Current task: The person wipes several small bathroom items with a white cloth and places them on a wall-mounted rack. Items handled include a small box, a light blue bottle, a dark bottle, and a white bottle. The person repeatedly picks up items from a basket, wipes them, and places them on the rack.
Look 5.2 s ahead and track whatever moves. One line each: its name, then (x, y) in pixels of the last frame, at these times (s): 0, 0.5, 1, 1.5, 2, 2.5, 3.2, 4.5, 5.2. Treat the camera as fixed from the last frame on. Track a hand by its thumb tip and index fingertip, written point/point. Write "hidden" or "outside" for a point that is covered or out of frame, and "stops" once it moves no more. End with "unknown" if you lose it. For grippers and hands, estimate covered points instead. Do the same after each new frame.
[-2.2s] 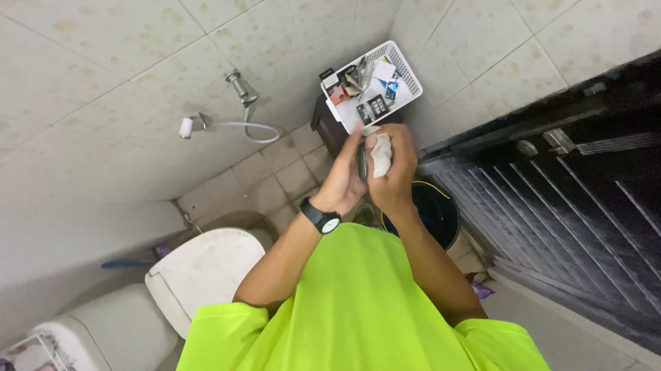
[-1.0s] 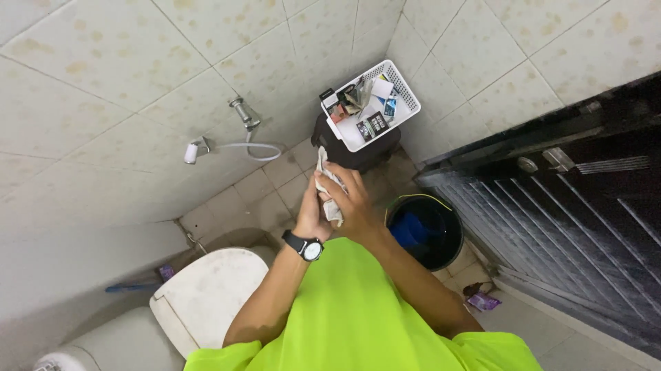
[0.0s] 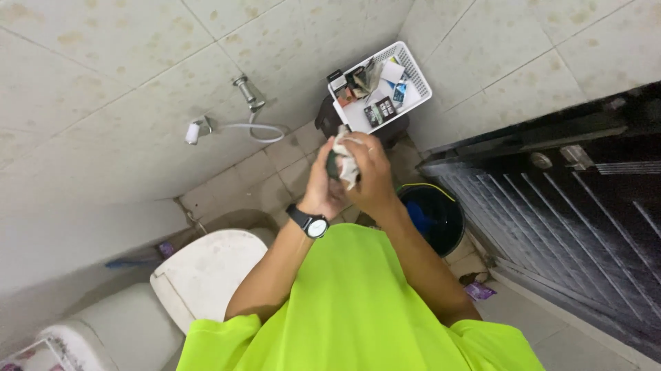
white cloth: (346, 158) (362, 159) (334, 185) (335, 167) (333, 168) (341, 163) (371, 140) (345, 162) (361, 158)
small dark green square box: (334, 165) (339, 155) (327, 159) (317, 162) hidden hidden (351, 160) hidden (345, 148)
left hand: (334, 139)/(354, 150) (338, 130)/(346, 143) (313, 146)/(342, 154) (312, 143)/(324, 149) (327, 150)/(339, 153) (333, 143)/(339, 145) (359, 152)/(357, 148) (330, 136)/(346, 132) (334, 125)/(343, 138)
right hand: (342, 157)/(342, 141) (355, 159)/(355, 140) (324, 189)/(321, 164) (328, 178)/(333, 152) (324, 177)/(328, 151) (331, 178)/(335, 146) (375, 141)/(366, 130) (333, 165)/(338, 147) (340, 168)/(357, 136)

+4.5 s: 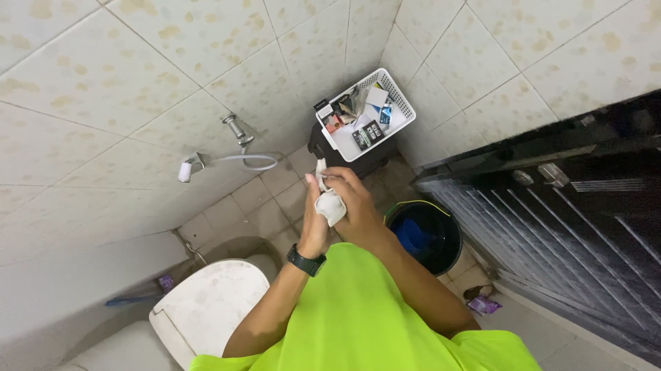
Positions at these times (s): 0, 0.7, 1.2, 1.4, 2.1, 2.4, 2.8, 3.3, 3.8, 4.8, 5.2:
white cloth: (328, 199) (344, 194) (354, 181) (369, 180) (370, 182) (341, 184) (345, 185) (310, 201) (280, 205) (361, 160) (351, 137)
small dark green square box: hidden (329, 185) (328, 183) (341, 187) (345, 206) (317, 178) (318, 187) (299, 193) (308, 177) (321, 154) (339, 147)
left hand: (312, 176)/(330, 168) (315, 165)/(326, 175) (327, 178)/(321, 164) (348, 187)/(336, 160) (349, 189)/(345, 179) (306, 170)/(310, 159) (319, 181)/(318, 164) (296, 171)/(306, 176) (271, 168)/(294, 168) (315, 143)/(311, 150) (327, 137)/(331, 143)
right hand: (318, 202)/(321, 185) (325, 205)/(339, 173) (346, 195)/(348, 167) (359, 179)/(350, 164) (349, 175)/(344, 182) (329, 188)/(331, 165) (337, 181)/(334, 166) (302, 197)/(304, 178) (255, 218)/(271, 182) (360, 153)/(372, 157) (356, 145)/(360, 140)

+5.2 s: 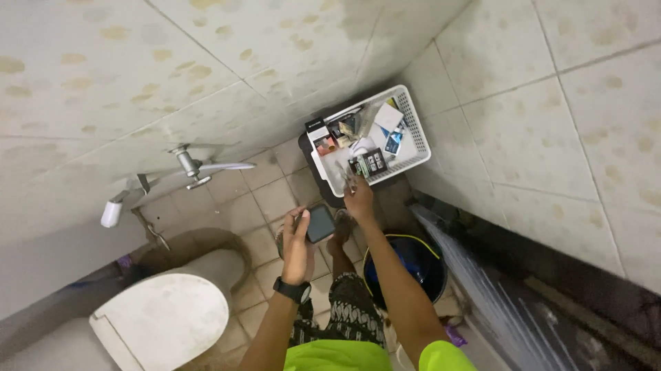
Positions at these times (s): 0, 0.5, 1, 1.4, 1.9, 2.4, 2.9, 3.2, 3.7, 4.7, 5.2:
small dark green square box: (318, 223) (306, 251) outside outside outside outside outside outside outside outside outside
left hand: (304, 211)/(310, 209) (279, 249)/(290, 233) outside outside outside outside outside outside outside outside outside
right hand: (347, 186)/(353, 176) (308, 275)/(322, 237) outside outside outside outside outside outside outside outside outside

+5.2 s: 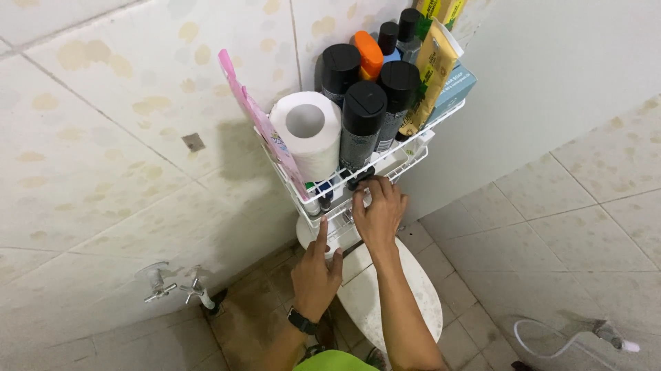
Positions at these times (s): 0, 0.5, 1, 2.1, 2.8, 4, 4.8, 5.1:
left hand: (339, 251)/(322, 220) (340, 256)/(324, 222) (337, 255)/(324, 222) (339, 262)/(328, 231) outside outside outside outside
right hand: (363, 189)/(359, 187) (365, 190)/(379, 169) (346, 189)/(369, 173) (365, 211)/(375, 188) outside outside outside outside

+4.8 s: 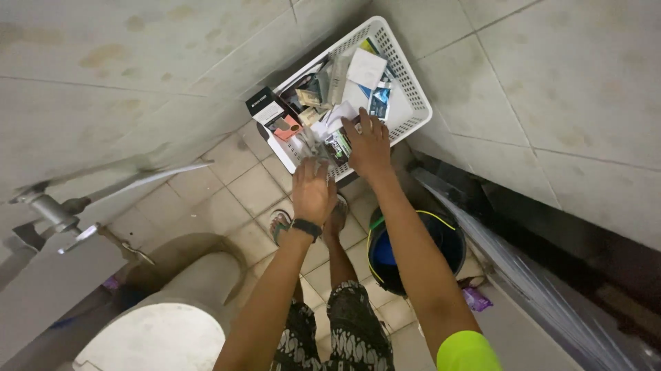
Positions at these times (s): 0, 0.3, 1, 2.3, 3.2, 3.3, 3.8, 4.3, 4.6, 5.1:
white cloth: (309, 145) (309, 145) (309, 145) (315, 150) (296, 184) (297, 196) (304, 290) outside outside outside
small white bottle: (330, 124) (330, 124) (330, 124) (290, 163) hidden hidden hidden outside outside outside
black packet with white lettering: (342, 143) (341, 142) (365, 97) (372, 102) stops
left hand: (332, 181)/(327, 165) (329, 182)/(323, 166) (327, 180)/(323, 167) (291, 152)/(295, 145) (296, 172)/(303, 167) (297, 186)/(304, 180) (288, 275)/(310, 276) outside outside outside
right hand: (358, 151)/(346, 121) (357, 142)/(350, 121) (386, 99)/(386, 93) (324, 153)/(325, 139) (305, 211)/(298, 193) (304, 220)/(295, 204) (296, 329)/(294, 314) outside outside outside

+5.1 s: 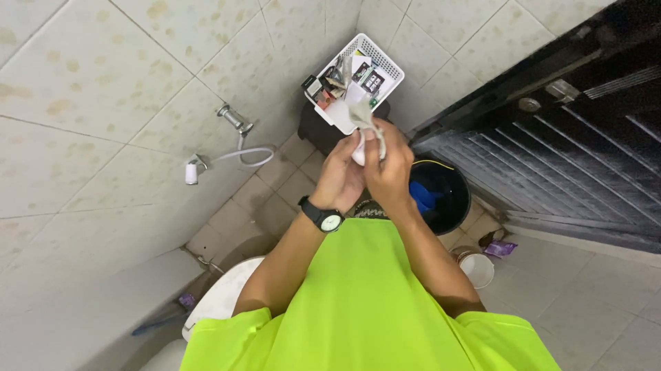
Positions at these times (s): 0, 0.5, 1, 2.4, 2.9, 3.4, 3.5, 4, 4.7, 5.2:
white cloth: (367, 124) (371, 131) (370, 147) (372, 114) (350, 127) (328, 127) (325, 128) (338, 122) (354, 120) (365, 106)
small white bottle: (359, 153) (367, 155) (359, 163) (356, 134) (344, 141) hidden hidden hidden (343, 144) (356, 128)
left hand: (359, 125)/(364, 134) (361, 129)/(375, 135) (356, 157)/(361, 156) (363, 132)/(359, 129) (355, 130)/(349, 128) (328, 131)/(338, 130) (326, 128)/(338, 127) (333, 129)/(338, 134) (354, 144)/(342, 134) (365, 123)/(354, 124)
right hand: (368, 135)/(371, 120) (376, 133)/(374, 122) (371, 149)/(366, 155) (373, 131)/(375, 122) (355, 132)/(356, 116) (331, 140)/(327, 128) (326, 138)/(323, 129) (335, 132)/(338, 124) (354, 125)/(355, 127) (366, 109)/(364, 114)

